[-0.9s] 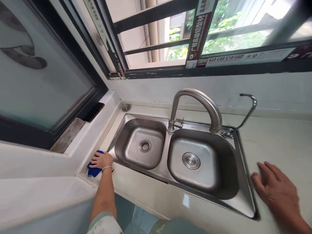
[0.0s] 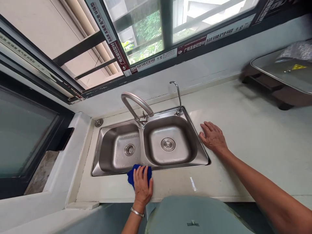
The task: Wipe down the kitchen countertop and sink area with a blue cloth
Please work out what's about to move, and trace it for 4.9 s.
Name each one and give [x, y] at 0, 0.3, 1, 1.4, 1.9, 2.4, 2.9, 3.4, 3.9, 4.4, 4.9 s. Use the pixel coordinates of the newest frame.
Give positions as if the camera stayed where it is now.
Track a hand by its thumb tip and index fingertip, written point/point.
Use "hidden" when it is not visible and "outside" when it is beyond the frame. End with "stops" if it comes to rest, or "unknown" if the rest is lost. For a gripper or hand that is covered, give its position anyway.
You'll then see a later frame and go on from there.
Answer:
blue cloth: [137, 174] [158, 173] [146, 170] [142, 158] [142, 137] [140, 129] [147, 152] [144, 161] [144, 156] [141, 136] [135, 128]
left hand: [149, 179]/[147, 167] [173, 182]/[172, 168] [150, 173]/[149, 162] [147, 158]/[137, 147] [146, 136]/[136, 133] [145, 130]/[135, 127] [151, 154]/[146, 143] [146, 161]/[147, 157] [145, 151]/[144, 148] [137, 131]/[136, 130] [134, 121]/[131, 120]

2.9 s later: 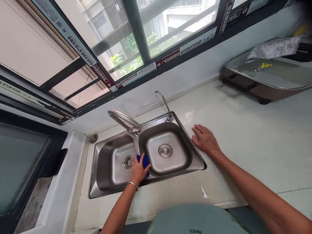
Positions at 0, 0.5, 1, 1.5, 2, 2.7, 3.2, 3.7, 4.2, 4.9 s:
blue cloth: [144, 163] [142, 174] [142, 168] [137, 147] [131, 139] [139, 152] [150, 136] [155, 130] [160, 124] [164, 138]
left hand: [149, 165]/[143, 154] [144, 174]/[145, 169] [142, 163]/[141, 159] [133, 142]/[131, 142] [128, 133]/[126, 132] [140, 149]/[139, 145] [145, 132]/[147, 132] unknown

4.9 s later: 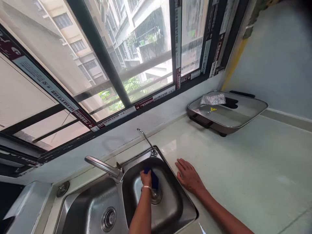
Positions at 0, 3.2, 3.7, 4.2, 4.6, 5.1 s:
blue cloth: [153, 178] [172, 158] [156, 142] [156, 147] [160, 153] [163, 162]
left hand: [149, 166]/[147, 169] outside unknown
right hand: [180, 173]/[175, 164] [172, 165]/[170, 155] [158, 149]/[154, 142] [161, 153]/[154, 147] [164, 158]/[159, 153] [168, 169]/[164, 161]

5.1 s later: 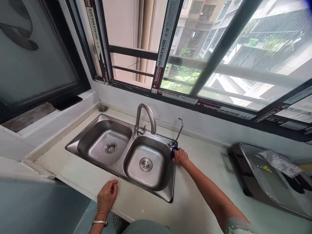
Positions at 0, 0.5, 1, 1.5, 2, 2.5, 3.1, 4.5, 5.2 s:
blue cloth: [174, 153] [173, 190] [179, 175] [185, 141] [181, 160] [187, 222] [180, 178] [171, 192] [179, 157]
right hand: [174, 160]/[174, 154] [178, 200]/[171, 185] [182, 184]/[181, 170] [182, 143]/[188, 138] [182, 166]/[183, 155] outside/[187, 212] [177, 181]/[184, 173] [174, 201]/[169, 188] [180, 162]/[182, 153]

